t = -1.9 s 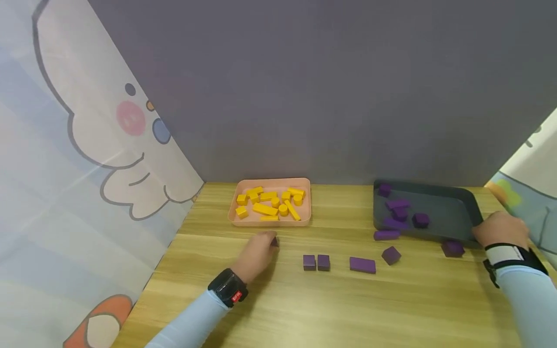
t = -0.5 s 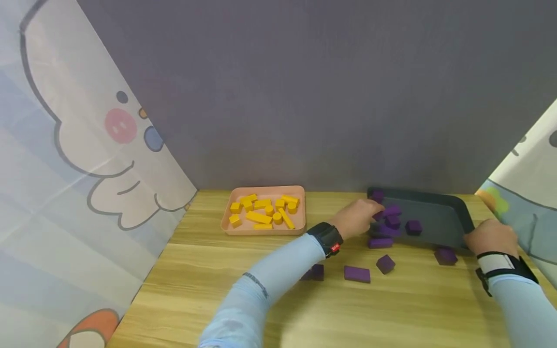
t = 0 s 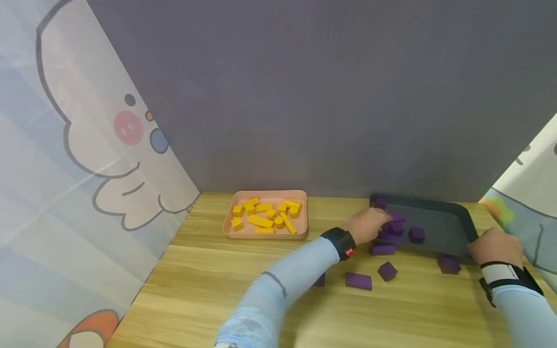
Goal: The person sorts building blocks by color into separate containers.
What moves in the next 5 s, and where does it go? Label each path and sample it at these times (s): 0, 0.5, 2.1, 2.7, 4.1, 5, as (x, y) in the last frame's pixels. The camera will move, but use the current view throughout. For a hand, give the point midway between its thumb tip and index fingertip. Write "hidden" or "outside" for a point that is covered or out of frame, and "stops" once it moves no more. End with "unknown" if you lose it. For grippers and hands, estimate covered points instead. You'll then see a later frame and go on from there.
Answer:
small purple cube: (386, 226) (383, 225) (376, 222) stops
small purple cube: (319, 279) (319, 279) (319, 279) (319, 279) (321, 280) (395, 226)
left hand: (390, 229) (387, 228) (373, 239) stops

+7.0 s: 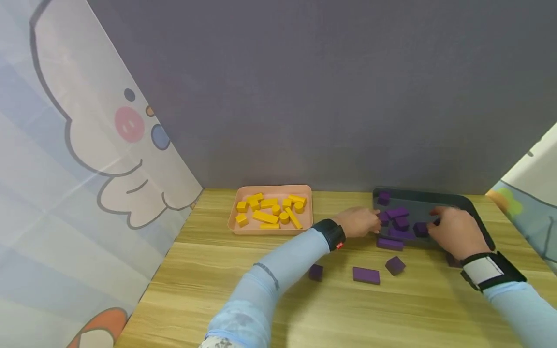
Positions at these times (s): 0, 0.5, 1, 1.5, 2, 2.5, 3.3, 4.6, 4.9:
small purple cube: (316, 273) (316, 273) (316, 273) (317, 274) (325, 289) (342, 291) (428, 210) (418, 206) (416, 207)
right hand: (438, 224) (353, 276) (310, 297) (308, 299) (325, 307) (347, 307) (429, 217) (428, 214) (427, 214)

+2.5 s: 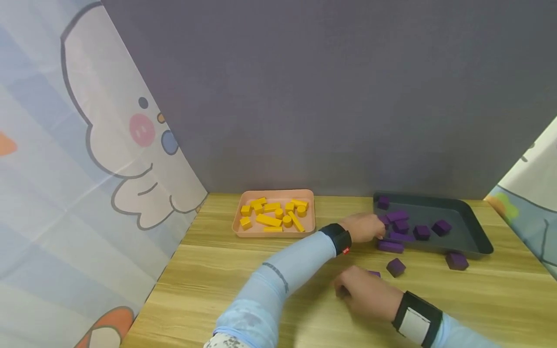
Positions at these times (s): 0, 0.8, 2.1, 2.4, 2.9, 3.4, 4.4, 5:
small purple cube: (343, 291) (426, 212) (418, 210) stops
right hand: (348, 305) (427, 219) (427, 217) (426, 217) (406, 218) (369, 274) (355, 294) (359, 295)

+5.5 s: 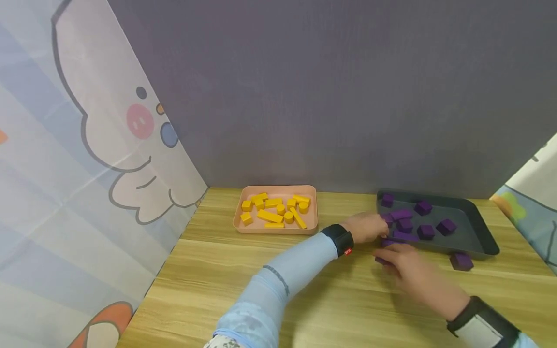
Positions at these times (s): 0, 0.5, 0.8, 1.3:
flat purple rectangular block: (384, 260) (441, 212) (452, 225) (445, 229)
right hand: (382, 266) (437, 215) (454, 229) (452, 236)

